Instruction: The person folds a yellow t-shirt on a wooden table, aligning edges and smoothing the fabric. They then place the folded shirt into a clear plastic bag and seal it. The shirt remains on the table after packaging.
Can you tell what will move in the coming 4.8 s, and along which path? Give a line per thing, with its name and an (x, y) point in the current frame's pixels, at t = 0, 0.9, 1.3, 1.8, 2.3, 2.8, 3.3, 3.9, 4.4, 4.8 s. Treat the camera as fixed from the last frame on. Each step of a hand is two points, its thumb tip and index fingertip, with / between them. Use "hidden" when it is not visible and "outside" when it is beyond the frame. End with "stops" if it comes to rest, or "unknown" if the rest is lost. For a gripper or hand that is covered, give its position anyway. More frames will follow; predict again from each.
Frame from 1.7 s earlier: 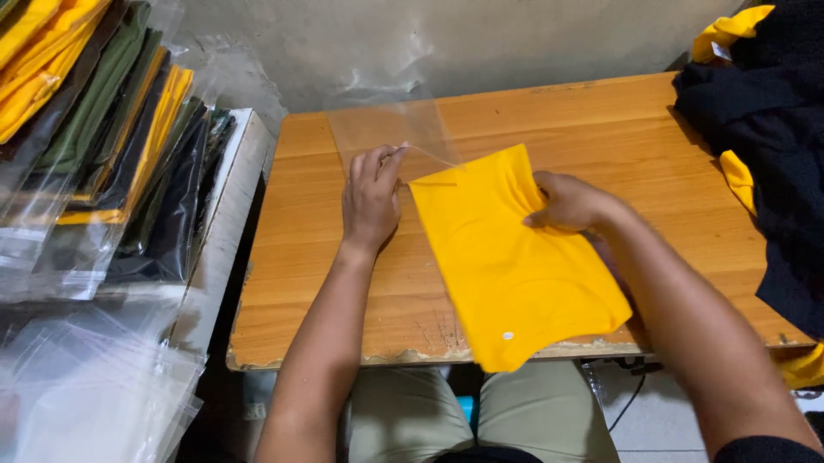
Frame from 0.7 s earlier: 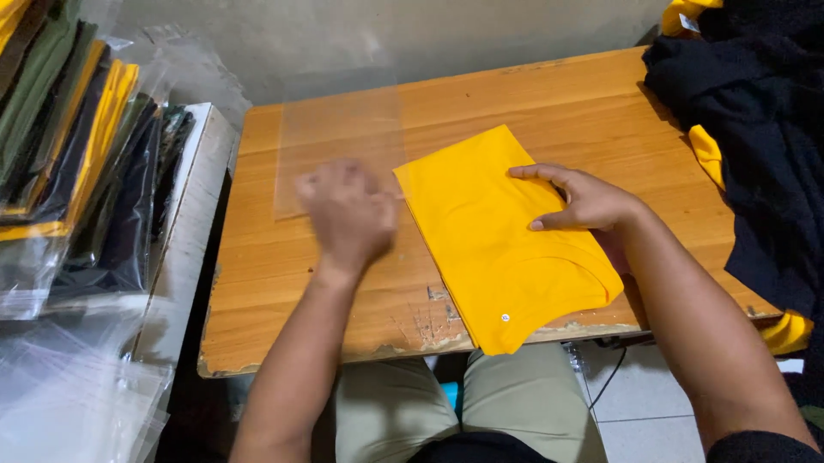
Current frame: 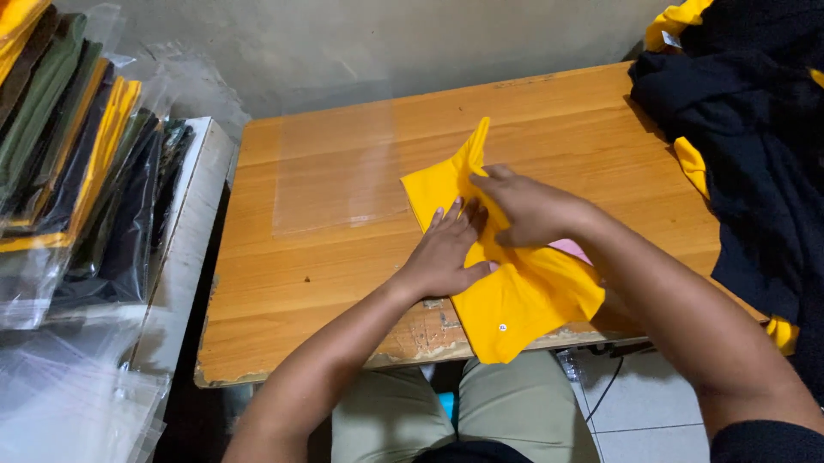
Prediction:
folded yellow t-shirt: (509, 264) (493, 261) (485, 264) (483, 268) (479, 265) (485, 260) (486, 260) (536, 258) (533, 253) (527, 254)
left hand: (497, 263)/(487, 214) (484, 268)/(494, 225) (467, 260)/(464, 248) (423, 234)/(436, 234) (412, 209)/(431, 187) (424, 220)/(443, 194) (434, 221)/(446, 201) (436, 227)/(437, 222) (440, 230)/(432, 200) (435, 227)/(426, 192)
right hand: (499, 245)/(469, 182) (480, 265)/(452, 215) (471, 267)/(448, 217) (466, 272)/(441, 216) (433, 256)/(432, 209) (441, 268)/(435, 242) (462, 267)/(464, 216) (556, 258)/(494, 233) (471, 225)/(475, 198) (469, 231)/(462, 181)

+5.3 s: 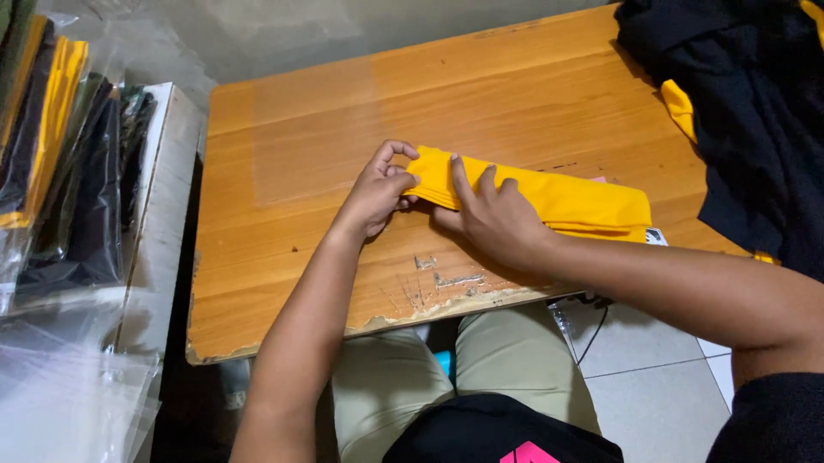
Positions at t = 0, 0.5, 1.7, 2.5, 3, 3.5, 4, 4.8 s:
folded yellow t-shirt: (534, 199) (513, 229) (479, 174) (472, 241) (466, 246) (471, 234) (434, 209) (411, 185)
clear plastic bag: (318, 129) (318, 129) (335, 117) (329, 110) (337, 114) (322, 133) (346, 128) (350, 132)
left hand: (413, 179)/(414, 157) (417, 165)/(400, 122) (333, 179)/(352, 159) (344, 169)/(339, 142) (357, 173)/(355, 161) (381, 164)/(378, 153) (409, 179)/(406, 165) (397, 197)/(383, 170)
right hand: (476, 221)/(444, 203) (489, 201)/(428, 182) (470, 153)/(458, 91) (444, 232)/(394, 182) (440, 231)/(390, 182) (434, 208)/(403, 152) (423, 205)/(408, 149) (425, 228)/(416, 167)

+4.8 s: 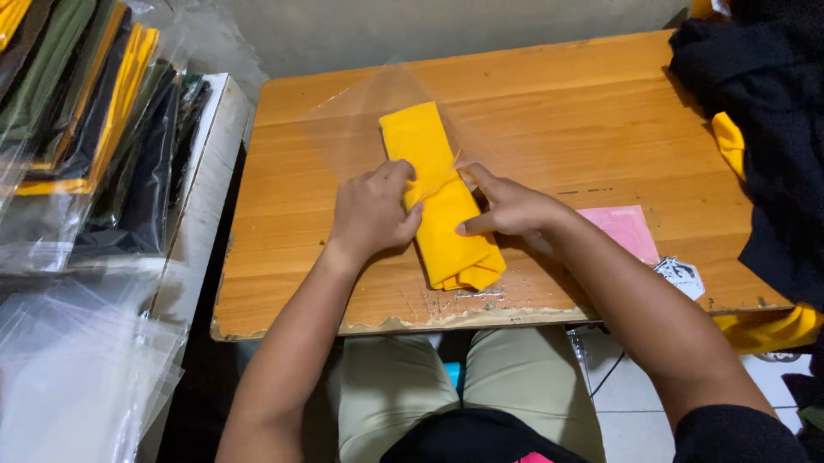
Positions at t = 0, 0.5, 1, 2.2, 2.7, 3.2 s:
folded yellow t-shirt: (439, 195) (424, 179) (421, 152) (418, 143) (417, 140) (419, 156)
clear plastic bag: (386, 139) (381, 134) (382, 136) (370, 140) (368, 132) (360, 127)
left hand: (424, 206)/(413, 178) (382, 210)/(383, 207) (379, 216)/(379, 197) (401, 209)/(393, 210) (416, 198)/(410, 202) (400, 194)/(398, 199)
right hand: (449, 239)/(446, 178) (442, 216)/(438, 171) (473, 173)/(468, 150) (461, 190)/(494, 161) (464, 187)/(481, 164) (430, 235)/(417, 230)

